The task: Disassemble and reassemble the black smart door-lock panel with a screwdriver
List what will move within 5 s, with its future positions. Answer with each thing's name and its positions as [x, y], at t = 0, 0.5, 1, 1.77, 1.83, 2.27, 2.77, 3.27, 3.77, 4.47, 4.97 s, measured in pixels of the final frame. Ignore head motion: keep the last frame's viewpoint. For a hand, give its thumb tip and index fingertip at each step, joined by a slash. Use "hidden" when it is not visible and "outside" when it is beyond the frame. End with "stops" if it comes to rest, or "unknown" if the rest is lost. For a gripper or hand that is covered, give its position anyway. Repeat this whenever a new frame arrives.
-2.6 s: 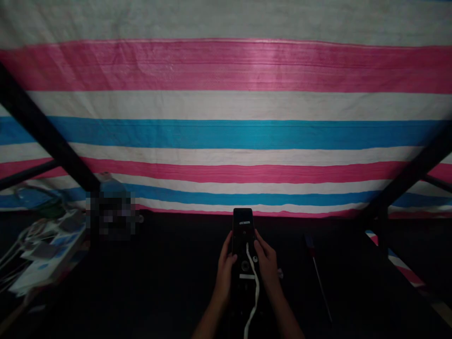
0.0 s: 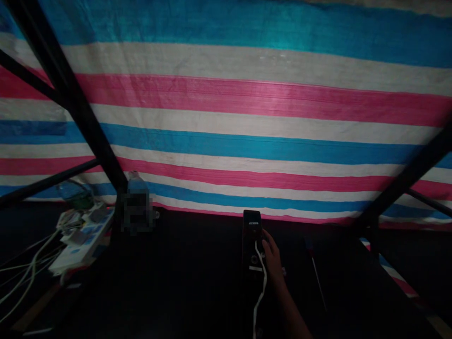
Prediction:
black smart door-lock panel: [254, 264] [255, 263] [254, 264] [255, 263] [254, 265] [255, 265] [255, 268] [256, 273] [257, 276] stops
screwdriver with purple and red handle: [314, 264] [314, 264] [314, 264] [314, 264] [314, 264] [313, 265] [296, 262] [270, 259] [261, 251] [254, 253] [252, 253]
right hand: [263, 240]/[262, 232] [263, 240]/[261, 231] [262, 241]/[262, 230] [266, 243]/[266, 231] [270, 243]/[270, 232] [311, 265]/[313, 270] unknown

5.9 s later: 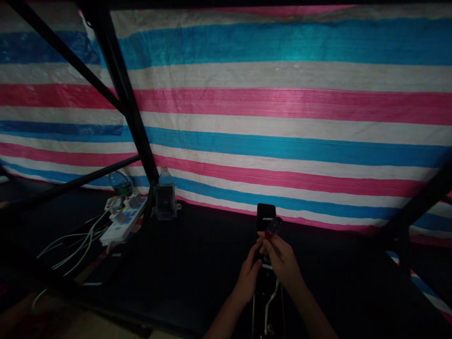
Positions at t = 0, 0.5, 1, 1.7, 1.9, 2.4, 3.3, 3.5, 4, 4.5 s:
screwdriver with purple and red handle: [268, 235] [267, 243] [263, 235] [265, 237] [267, 235] [270, 235] [282, 233] [279, 234] [264, 234] [267, 234]
right hand: [264, 241]/[257, 236] [261, 245]/[253, 245] [260, 243]/[254, 242] [260, 241]/[258, 243] [265, 240]/[257, 240] [266, 240]/[258, 237] [277, 237]/[269, 235] [274, 239]/[266, 238] [261, 239]/[256, 243] [265, 240]/[258, 239]

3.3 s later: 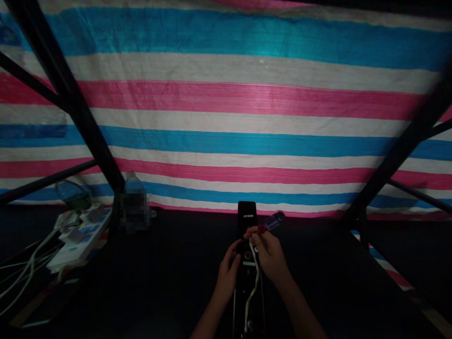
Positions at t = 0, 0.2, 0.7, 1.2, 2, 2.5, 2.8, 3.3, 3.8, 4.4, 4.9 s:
screwdriver with purple and red handle: [259, 230] [257, 232] [241, 234] [245, 233] [245, 236] [245, 236] [245, 238] [247, 236] [245, 241] [270, 230] [264, 233]
right hand: [254, 235]/[247, 234] [251, 237]/[245, 237] [238, 240]/[233, 245] [242, 240]/[235, 239] [241, 241]/[237, 242] [240, 241]/[236, 242] [238, 243]/[237, 240] [238, 241]/[237, 240] [239, 243]/[237, 244] [264, 232]/[258, 233] [258, 237]/[252, 236]

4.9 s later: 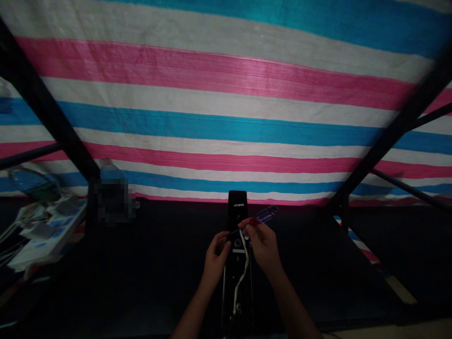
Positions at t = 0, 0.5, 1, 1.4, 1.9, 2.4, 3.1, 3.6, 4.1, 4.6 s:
screwdriver with purple and red handle: [254, 222] [251, 223] [248, 223] [233, 220] [223, 224] [227, 221] [228, 224] [229, 222] [233, 223] [237, 224]
right hand: [248, 226]/[242, 225] [246, 227]/[240, 227] [243, 227]/[236, 227] [231, 227]/[224, 229] [222, 229]/[218, 230] [225, 228]/[219, 228] [224, 227]/[222, 228] [225, 226]/[223, 228] [226, 226]/[224, 229] [234, 228]/[225, 231]

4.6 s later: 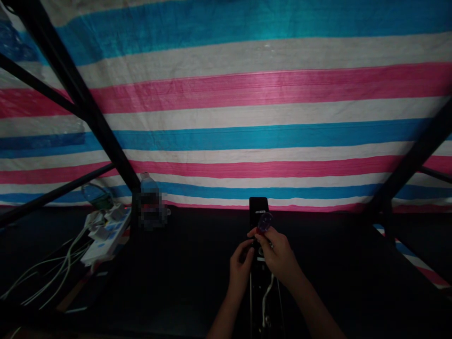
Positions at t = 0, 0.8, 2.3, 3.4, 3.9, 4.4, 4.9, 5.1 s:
screwdriver with purple and red handle: [261, 230] [332, 245] hidden [321, 260] [321, 258] [320, 259] [322, 258] [318, 228]
left hand: [253, 248]/[253, 242] [252, 244]/[256, 245] [251, 244]/[256, 247] [249, 245]/[253, 247] [248, 245]/[249, 248] [223, 250]/[223, 245] [260, 277]/[252, 255] [255, 271]/[249, 254]
right hand: [257, 235]/[249, 237] [323, 247]/[317, 246] unknown

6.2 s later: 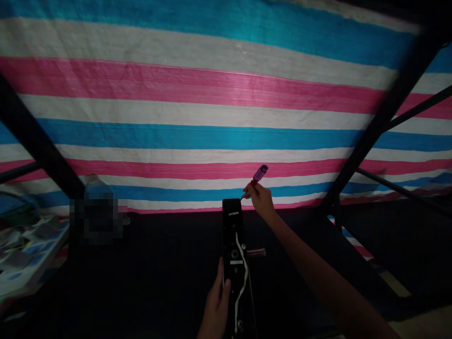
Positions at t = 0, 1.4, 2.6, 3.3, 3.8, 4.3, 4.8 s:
screwdriver with purple and red handle: [252, 185] [249, 181] stops
right hand: [248, 185]/[245, 190] [242, 182]/[244, 184] stops

